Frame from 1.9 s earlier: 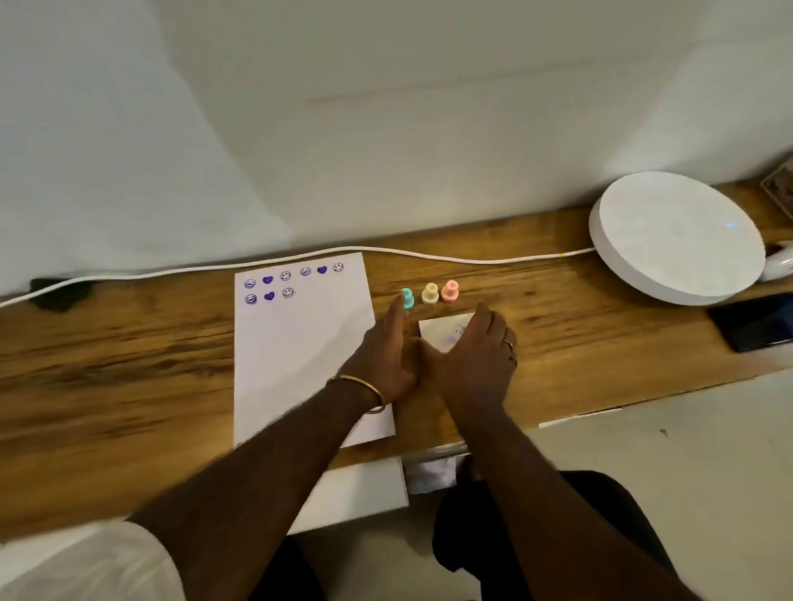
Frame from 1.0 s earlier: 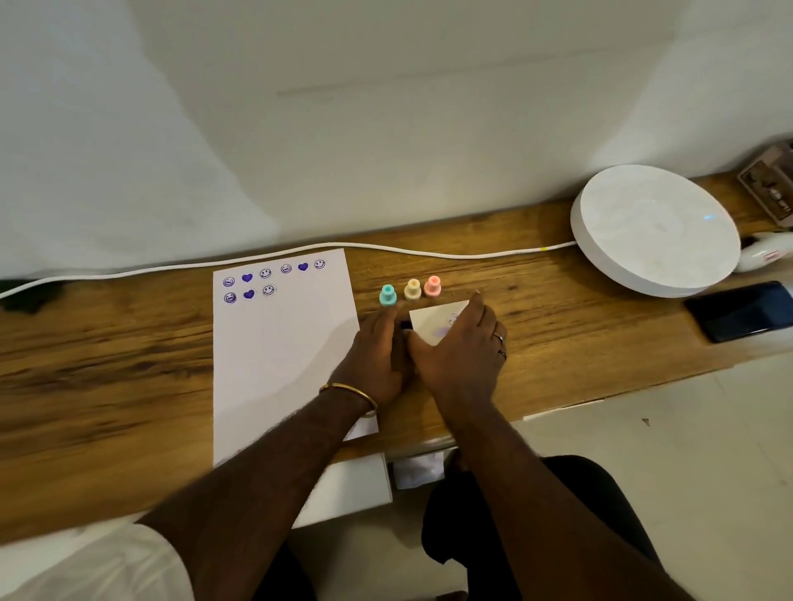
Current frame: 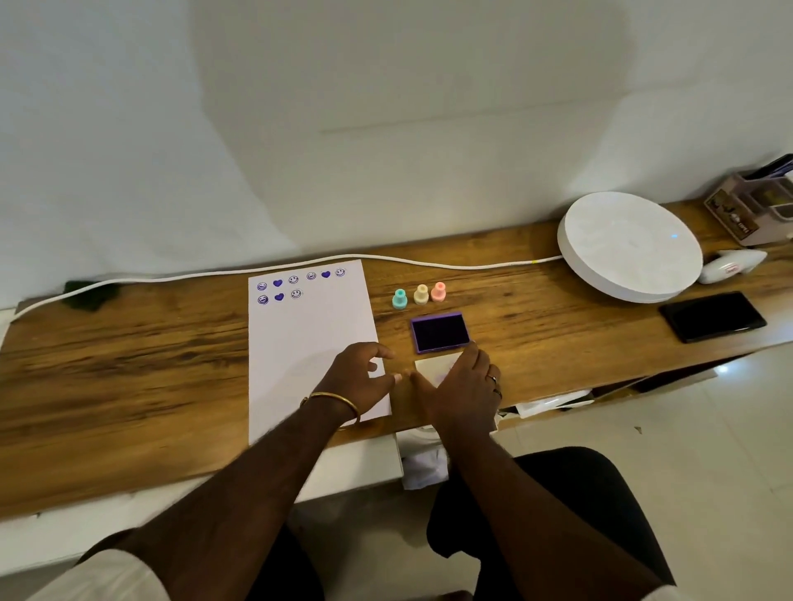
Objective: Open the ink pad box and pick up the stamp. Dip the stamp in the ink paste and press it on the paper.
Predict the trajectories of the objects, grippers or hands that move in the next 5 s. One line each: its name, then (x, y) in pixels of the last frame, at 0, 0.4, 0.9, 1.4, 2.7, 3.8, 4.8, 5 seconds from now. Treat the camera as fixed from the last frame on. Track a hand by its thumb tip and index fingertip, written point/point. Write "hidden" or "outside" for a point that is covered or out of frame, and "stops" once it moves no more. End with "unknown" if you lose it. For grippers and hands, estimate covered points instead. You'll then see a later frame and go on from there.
teal stamp: (399, 297) (400, 295) (394, 293) (412, 327) (450, 318) (433, 326) stops
teal stamp cap: hidden hidden hidden (402, 325) (407, 347) hidden hidden hidden
left hand: (400, 374)/(393, 353) (390, 346)/(380, 329) (368, 322)/(366, 312) (407, 329)/(405, 317) (418, 346)/(408, 315) (426, 345)/(424, 312) stops
right hand: (411, 370)/(472, 343) (390, 298)/(404, 277) (391, 295)/(400, 286) (413, 322)/(407, 325) (449, 312)/(452, 319) (433, 331)/(435, 320) (434, 328)/(434, 320) (431, 336)/(432, 320)

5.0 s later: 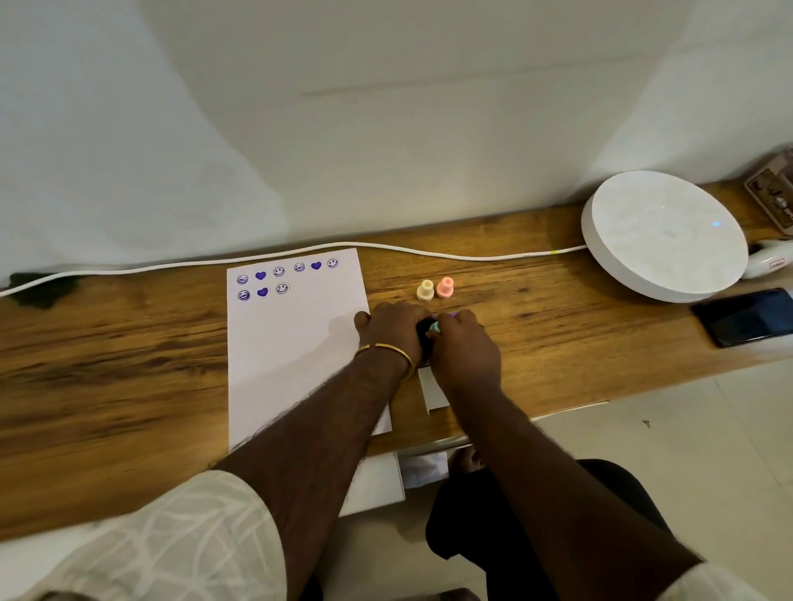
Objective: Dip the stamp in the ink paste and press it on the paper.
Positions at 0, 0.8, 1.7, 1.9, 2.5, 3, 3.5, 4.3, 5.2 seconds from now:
teal stamp: (434, 327) (434, 328) (453, 306) (420, 291) (308, 273) (305, 276) (306, 277) (301, 280) hidden
left hand: (432, 344)/(434, 315) (431, 344)/(432, 315) (438, 355)/(431, 315) (377, 326)/(365, 296) (273, 327)/(243, 271) (274, 326)/(236, 276) stops
right hand: (437, 339)/(438, 321) (436, 338)/(436, 320) (458, 306)/(447, 311) (423, 296)/(411, 300) (297, 268)/(308, 270) (297, 274)/(308, 269) (298, 277)/(308, 272) (298, 283)/(305, 271) (295, 281)/(300, 270)

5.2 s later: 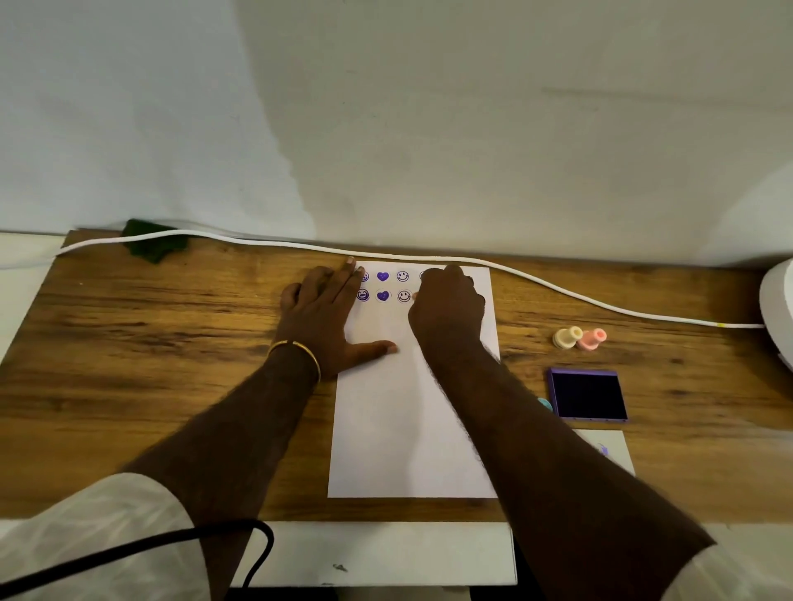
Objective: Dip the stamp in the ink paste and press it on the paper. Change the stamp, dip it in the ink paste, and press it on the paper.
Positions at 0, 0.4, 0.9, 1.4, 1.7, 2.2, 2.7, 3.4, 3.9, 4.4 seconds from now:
teal stamp: hidden hidden hidden hidden hidden (465, 286) (580, 347) (657, 365) (608, 366) (592, 362)
teal stamp cap: (545, 404) (545, 404) (545, 404) (545, 404) (545, 404) (545, 404) (545, 404) (539, 410) (564, 375) (573, 360)
left hand: (392, 340)/(357, 270) (392, 340)/(357, 272) (392, 340)/(358, 270) (392, 341)/(358, 271) (392, 341)/(358, 271) (398, 343)/(359, 265) (433, 346)/(404, 271) (557, 425)/(545, 395) (586, 393)/(567, 366) (595, 383)/(576, 347)
right hand: (423, 292)/(426, 281) (424, 293)/(426, 283) (423, 290)/(423, 282) (424, 289)/(425, 283) (421, 289)/(424, 280) (466, 282)/(464, 283) (596, 353)/(562, 345) (682, 373)/(640, 366) (625, 374)/(607, 358) (604, 372)/(592, 354)

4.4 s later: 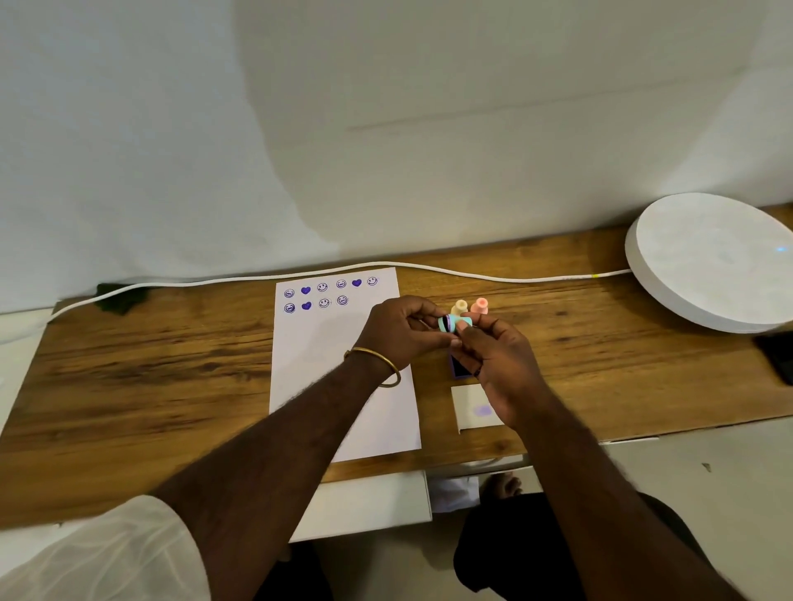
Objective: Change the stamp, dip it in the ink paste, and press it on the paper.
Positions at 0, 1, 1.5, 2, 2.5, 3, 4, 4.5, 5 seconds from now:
teal stamp: (458, 323) (452, 329) (431, 313) stops
pale yellow stamp: (460, 306) (460, 306) (460, 306) (460, 306) (463, 308) (451, 328) (480, 324) (483, 323) (491, 333)
cream stamp cap: hidden hidden hidden hidden hidden (444, 328) (438, 366) (435, 372) hidden
left hand: (457, 338)/(445, 314) (444, 345)/(440, 316) (415, 344)/(405, 317) (417, 344)/(407, 318) (425, 338)/(414, 315) (456, 344)/(450, 313) (443, 375)/(443, 352) (442, 376)/(436, 358) (462, 375)/(452, 332)
right hand: (462, 328)/(459, 317) (450, 329)/(460, 316) (429, 315)/(437, 300) (434, 306)/(450, 283) (461, 311)/(467, 294) (458, 332)/(450, 330) (484, 322)/(462, 309) (485, 320)/(461, 308) (491, 328)/(489, 334)

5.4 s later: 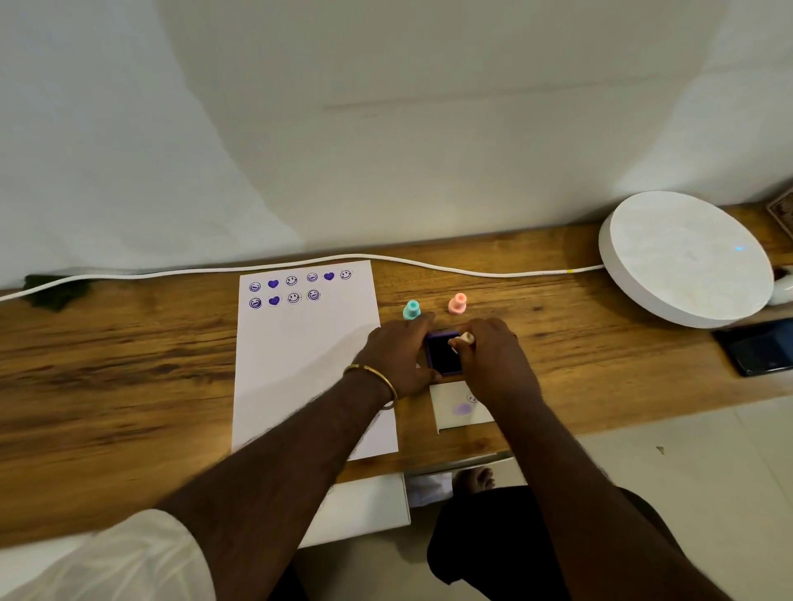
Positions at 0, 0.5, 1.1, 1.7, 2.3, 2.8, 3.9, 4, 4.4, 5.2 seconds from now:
pale yellow stamp: (462, 341) (451, 346) (453, 346) (447, 347) (454, 347) (453, 346) (386, 304) (366, 295) (333, 279) (331, 282)
left hand: (442, 375)/(430, 315) (445, 366)/(440, 334) (443, 367)/(437, 338) (440, 362)/(437, 337) (442, 360)/(437, 338) (441, 362)/(435, 338) (304, 315)/(278, 275) (278, 319)/(245, 277) (269, 324)/(251, 285) (270, 323)/(249, 287)
right hand: (457, 339)/(460, 329) (452, 351)/(455, 330) (448, 355)/(450, 335) (446, 354)/(449, 332) (454, 351)/(452, 337) (453, 348)/(452, 334) (384, 294)/(388, 296) (364, 286)/(366, 289) (330, 276)/(332, 280) (324, 280)/(333, 281)

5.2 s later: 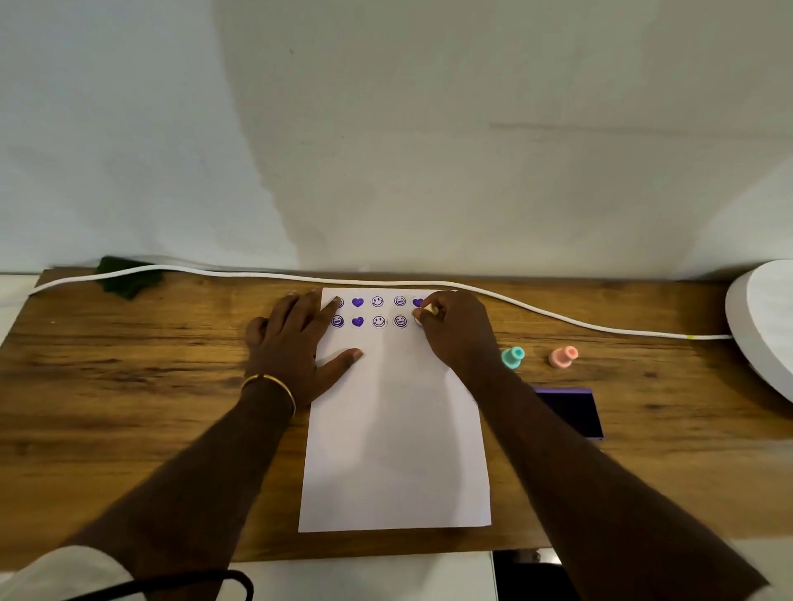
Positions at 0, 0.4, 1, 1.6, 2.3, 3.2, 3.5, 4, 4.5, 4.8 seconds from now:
pale yellow stamp: (426, 311) (425, 311) (416, 315) hidden hidden hidden hidden (438, 307) (538, 354) (592, 385)
left hand: (353, 348)/(332, 301) (354, 348)/(332, 300) (354, 348)/(333, 301) (354, 348)/(332, 300) (354, 347)/(332, 301) (354, 349)/(334, 302) (354, 349)/(334, 301) (357, 349)/(334, 299) (373, 345)/(342, 289) (490, 423)/(469, 371)
right hand: (419, 308)/(424, 310) (415, 308)/(423, 304) (417, 314)/(418, 305) (421, 311)/(419, 304) (420, 312)/(418, 301) (422, 310)/(420, 303) (423, 305)/(419, 296) (437, 305)/(434, 306) (548, 351)/(519, 351) (606, 382)/(573, 379)

